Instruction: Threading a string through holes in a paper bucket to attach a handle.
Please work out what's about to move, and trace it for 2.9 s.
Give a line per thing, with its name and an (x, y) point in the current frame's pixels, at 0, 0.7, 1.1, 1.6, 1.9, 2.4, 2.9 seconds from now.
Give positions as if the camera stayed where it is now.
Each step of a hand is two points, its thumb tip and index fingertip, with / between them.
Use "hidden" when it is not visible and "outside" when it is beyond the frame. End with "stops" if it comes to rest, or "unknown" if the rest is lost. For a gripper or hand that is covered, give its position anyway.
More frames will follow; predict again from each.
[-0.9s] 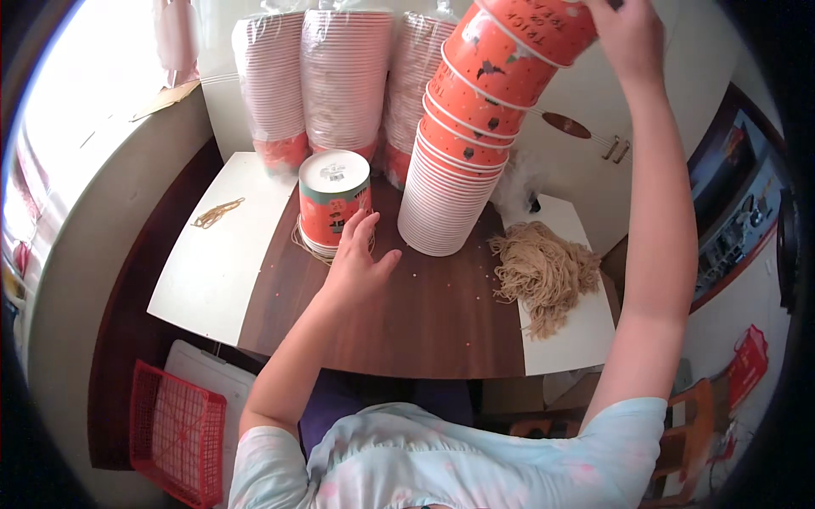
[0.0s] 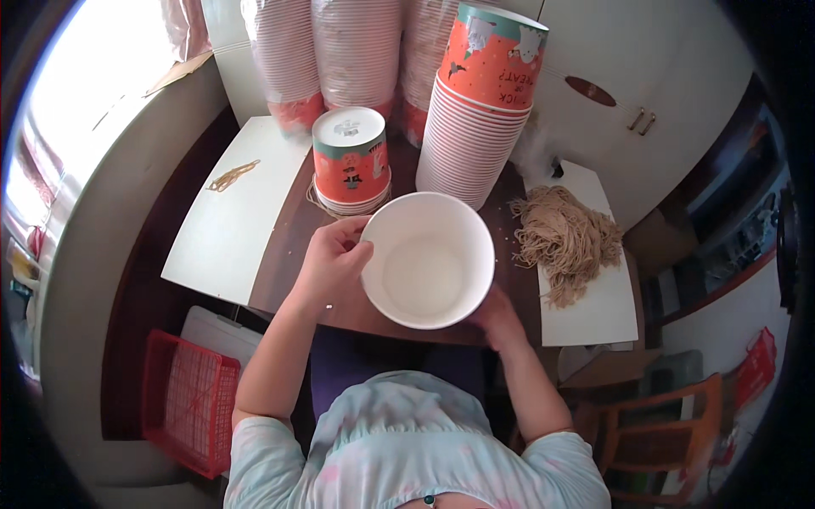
orange paper bucket with white inside: (427, 261) (413, 275) (400, 265) (406, 257) stops
piece of tan string: hidden hidden (520, 262) (490, 297) (511, 294) (499, 309) (453, 315)
left hand: (371, 243)/(380, 222) (360, 256)/(368, 243) (353, 238)/(357, 226) (436, 349)/(446, 331) (452, 353)/(449, 343) (420, 373)/(418, 370) (379, 328)/(376, 312)
right hand: (476, 286)/(467, 275) (498, 246)/(493, 240) (523, 270)/(524, 265) (499, 296)/(503, 291) (462, 349)/(464, 339) (441, 375)/(434, 364) (459, 315)/(463, 308)

